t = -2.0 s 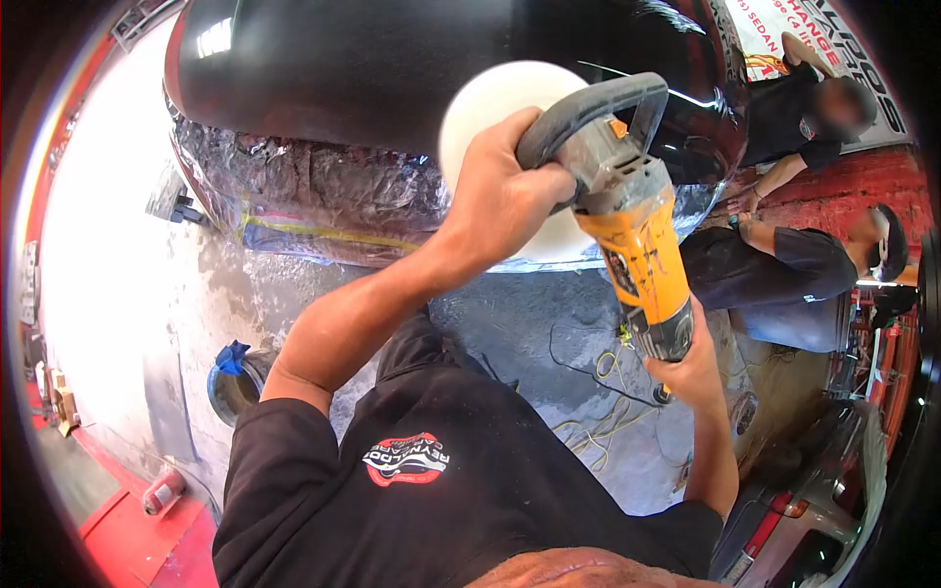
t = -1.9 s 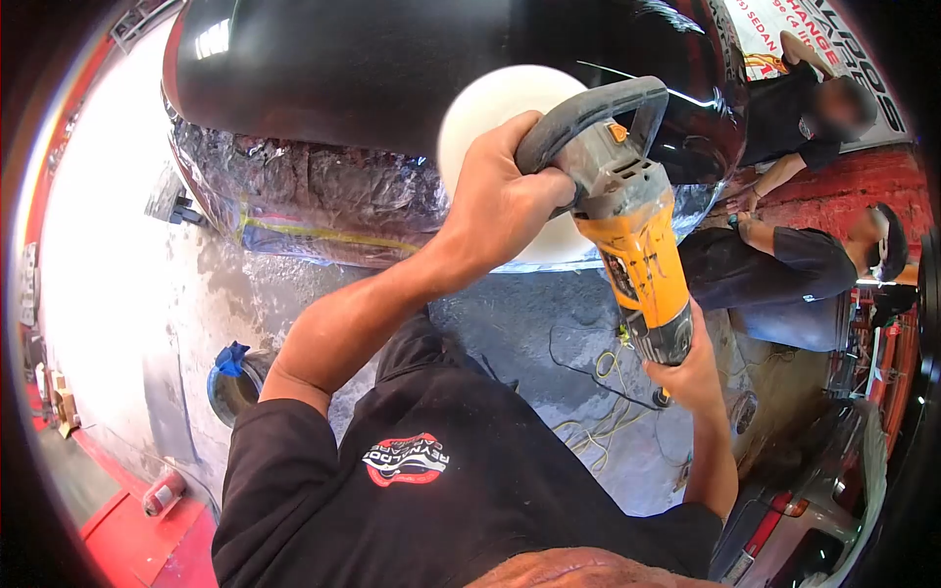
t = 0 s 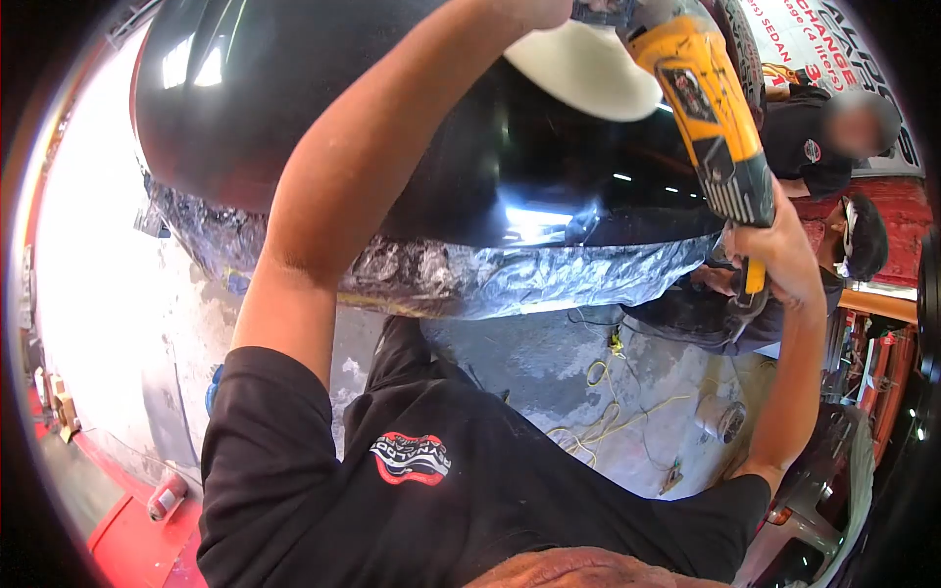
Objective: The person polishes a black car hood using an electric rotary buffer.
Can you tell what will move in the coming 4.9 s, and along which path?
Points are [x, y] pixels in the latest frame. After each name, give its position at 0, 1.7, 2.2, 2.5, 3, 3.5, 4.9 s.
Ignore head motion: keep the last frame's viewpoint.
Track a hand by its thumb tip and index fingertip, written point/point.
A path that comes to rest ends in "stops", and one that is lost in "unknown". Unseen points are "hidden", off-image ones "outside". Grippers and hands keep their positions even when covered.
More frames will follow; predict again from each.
yellow electric rotary buffer with white pad: [676, 47] outside [659, 49] [661, 102] [654, 203] [563, 376] [586, 378]
right hand: [729, 254]/[727, 195] [739, 191]/[728, 131] unknown

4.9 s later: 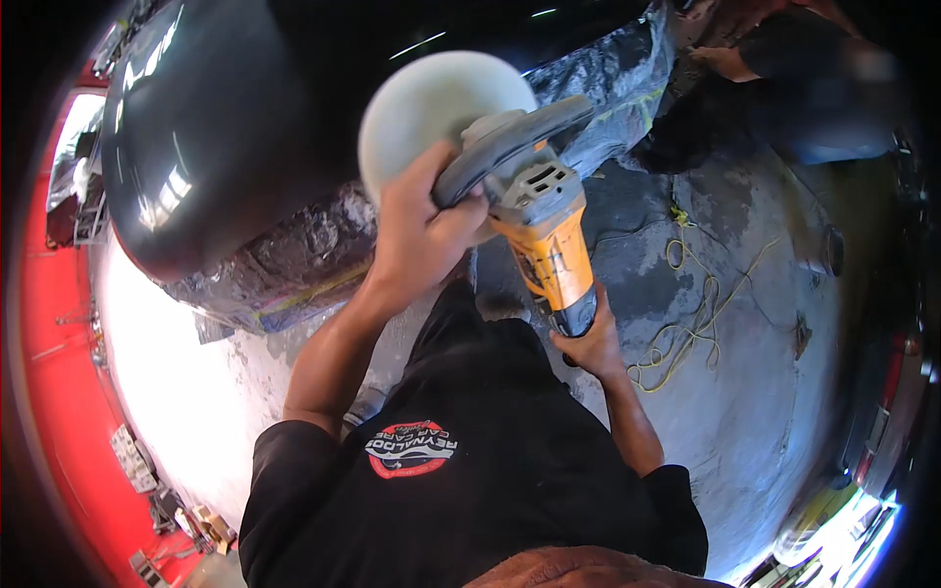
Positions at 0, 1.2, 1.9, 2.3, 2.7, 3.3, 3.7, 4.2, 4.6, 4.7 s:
yellow electric rotary buffer with white pad: [537, 223] [454, 244] [481, 217] [529, 195] [625, 155] [711, 67] [700, 80] [636, 151] [711, 87] [716, 79]
left hand: [477, 199]/[469, 190] [342, 257]/[334, 249] [365, 206]/[354, 193] [431, 165]/[425, 154] [604, 79]/[596, 70] [704, 4]/outside [685, 16]/[677, 10] [611, 85]/[602, 73] [696, 22]/[687, 16] [700, 13]/[690, 8]
right hand: [552, 331]/[584, 273] [518, 338]/[536, 256] [535, 323]/[561, 242] [554, 318]/[585, 243] [601, 293]/[630, 247] [708, 195]/[717, 159] [699, 209]/[710, 168] [643, 281]/[665, 224] [720, 216]/[735, 172] [727, 207]/[742, 164]

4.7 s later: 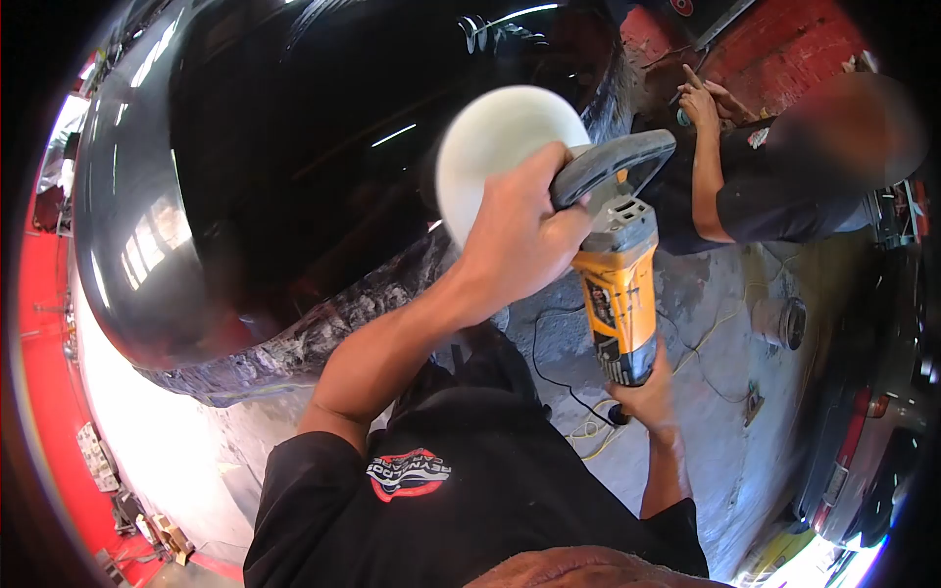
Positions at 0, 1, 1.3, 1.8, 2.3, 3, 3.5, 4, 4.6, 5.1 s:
yellow electric rotary buffer with white pad: [612, 260] [623, 241] [627, 181] [573, 82] [602, 168] [590, 127] [622, 215] [523, 234] [376, 271] [434, 293]
left hand: [579, 208]/[570, 195] [575, 174]/[573, 163] [556, 103]/[553, 96] [484, 11]/[491, 4] [515, 92]/[513, 84] [513, 36]/[520, 31] [561, 140]/[558, 128] unknown
right hand: [607, 386]/[646, 328] [631, 384]/[660, 323] [656, 353]/[682, 279] [654, 279]/[663, 207] [656, 359]/[676, 276] [648, 310]/[664, 242] [633, 370]/[664, 304] unknown

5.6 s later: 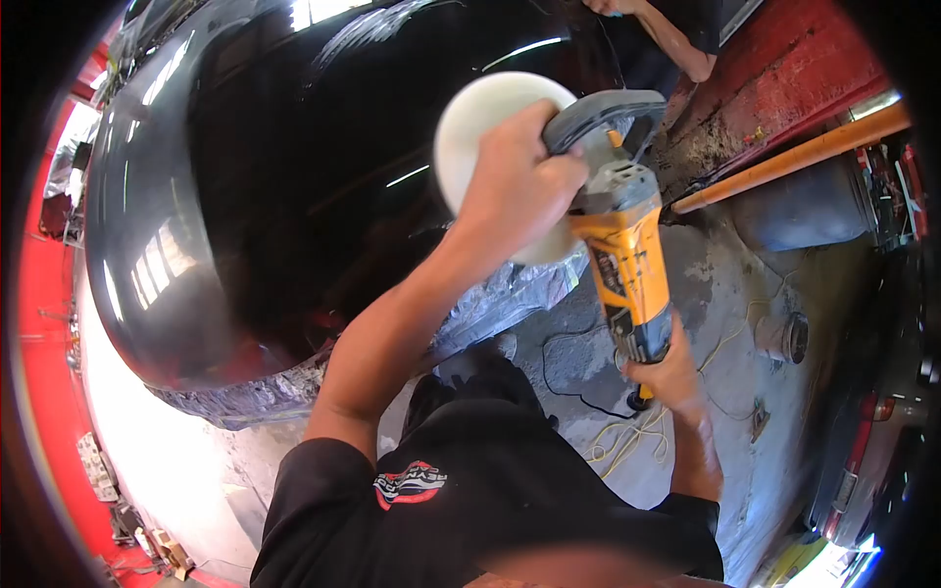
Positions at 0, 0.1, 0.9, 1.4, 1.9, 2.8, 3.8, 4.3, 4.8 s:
yellow electric rotary buffer with white pad: [615, 220] [630, 191] [590, 312] [634, 261] [634, 205] [542, 82] [259, 36] [181, 64] [157, 132]
left hand: [573, 158]/[571, 147] [592, 119]/[589, 108] [562, 274]/[557, 262] [614, 195]/[606, 187] [570, 148]/[565, 140] [435, 57]/[430, 44] [201, 49]/[213, 38] [157, 70]/[165, 66] [141, 134]/[145, 134]
right hand: [627, 363]/[652, 301] [641, 338]/[657, 283] [579, 415]/[612, 360] [624, 383]/[647, 331] [678, 352]/[695, 282] [705, 246]/[682, 159] [402, 39]/[393, 3] [242, 48]/[259, 20] [220, 159]/[228, 108]

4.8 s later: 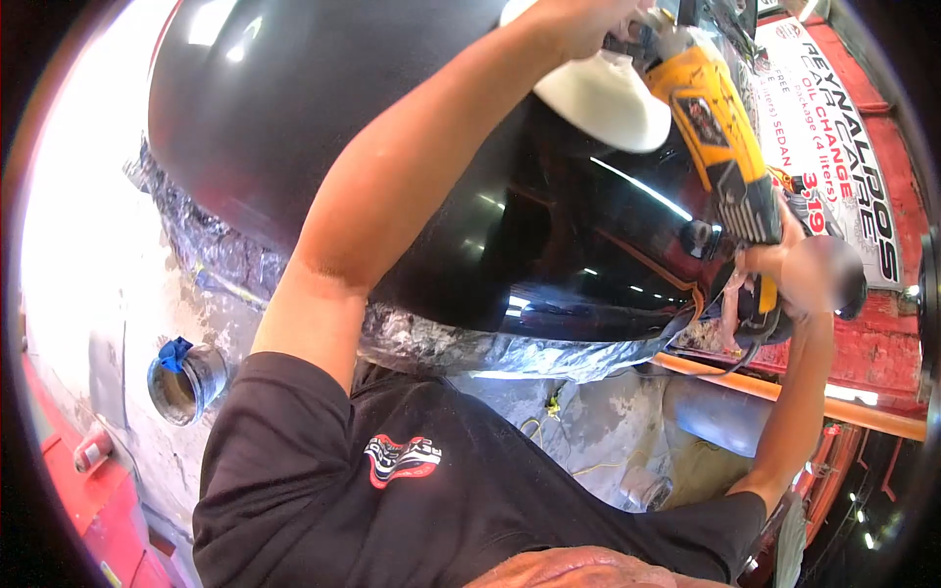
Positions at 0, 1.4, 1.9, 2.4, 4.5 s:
yellow electric rotary buffer with white pad: [685, 76] [692, 51] hidden hidden [762, 242]
left hand: [632, 5]/[634, 13] outside/[649, 2] unknown
right hand: [745, 261]/[739, 203] [742, 232]/[735, 181] unknown

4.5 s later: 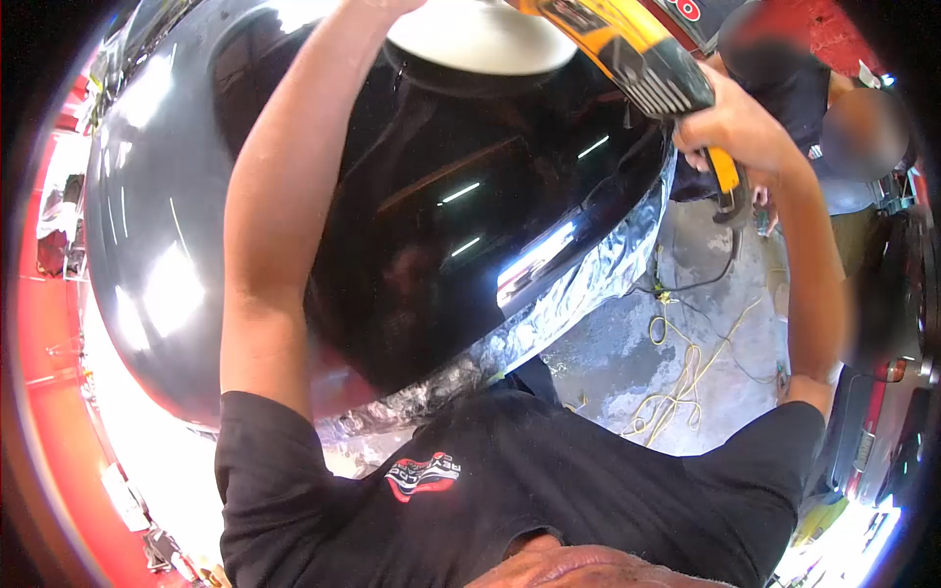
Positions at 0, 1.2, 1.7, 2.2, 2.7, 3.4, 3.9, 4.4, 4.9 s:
yellow electric rotary buffer with white pad: [576, 12] outside [632, 55] [665, 122] [692, 199] outside outside outside outside
right hand: [686, 152]/[671, 111] [743, 171]/[720, 104] unknown

